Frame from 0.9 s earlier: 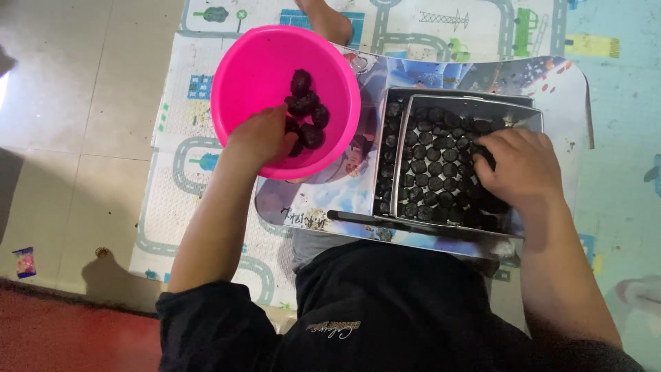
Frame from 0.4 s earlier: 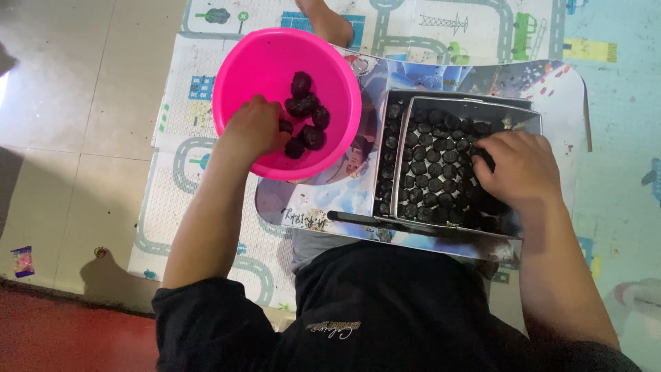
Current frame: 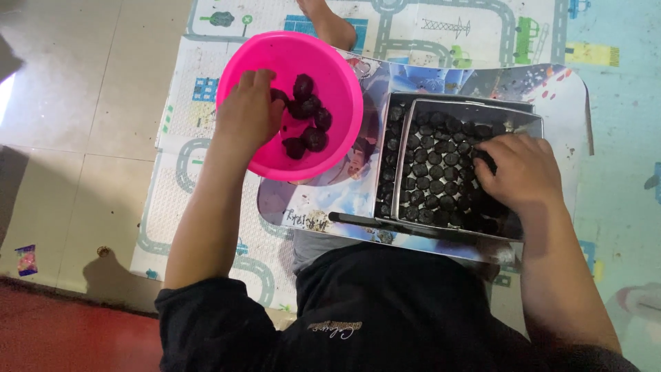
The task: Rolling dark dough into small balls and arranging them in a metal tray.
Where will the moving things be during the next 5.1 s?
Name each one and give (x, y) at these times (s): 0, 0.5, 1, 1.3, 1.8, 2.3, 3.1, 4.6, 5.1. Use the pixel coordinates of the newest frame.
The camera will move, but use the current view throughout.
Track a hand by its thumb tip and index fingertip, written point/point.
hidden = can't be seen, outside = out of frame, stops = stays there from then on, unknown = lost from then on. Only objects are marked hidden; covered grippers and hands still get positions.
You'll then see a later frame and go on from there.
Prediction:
dark dough lump: (294, 148) (304, 129) (318, 101) (349, 99) (387, 141) (424, 174) (429, 188) (293, 130) (297, 130)
dark dough lump: (278, 99) (280, 124) stops
oblong dark dough piece: (484, 160) (487, 161) (489, 163) (491, 163) (497, 179) (460, 197) (468, 204) hidden hidden
left hand: (276, 108)/(271, 86) (298, 150)/(289, 144) (313, 114)/(307, 90) (351, 112)/(349, 78) (382, 164)/(387, 113) (411, 191)/(421, 153) (425, 207)/(428, 174) (279, 145)/(275, 149) (277, 142)/(274, 145)
right hand: (482, 165)/(485, 149) (483, 163)/(485, 150) (484, 165)/(486, 150) (484, 164)/(487, 151) (474, 184)/(479, 159) (433, 193)/(435, 165) (434, 197)/(433, 179) (505, 177)/(512, 156) (509, 177)/(515, 157)

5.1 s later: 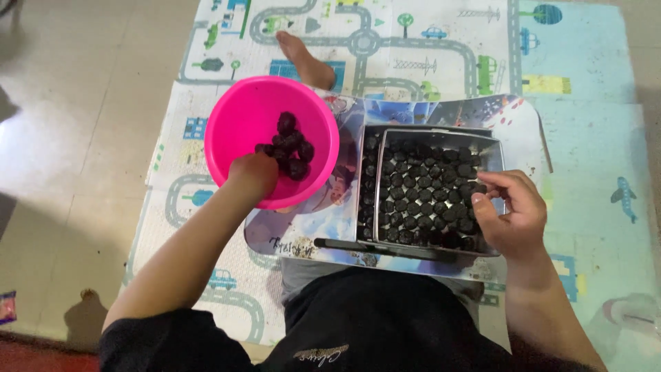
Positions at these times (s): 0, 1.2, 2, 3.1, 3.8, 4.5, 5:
oblong dark dough piece: hidden (464, 225) (440, 221) hidden hidden hidden hidden
left hand: (266, 174)/(263, 178) (423, 216)/(423, 207) (423, 216)/(417, 190) (426, 219)/(423, 231) (406, 189)/(432, 175) (350, 156)/(430, 137) (365, 135)/(455, 136)
right hand: (478, 197)/(480, 178) (436, 221)/(439, 205) (422, 220)/(424, 199) (424, 218)/(426, 207) (426, 218)/(431, 193) (386, 244)/(380, 164) (363, 252)/(369, 155)

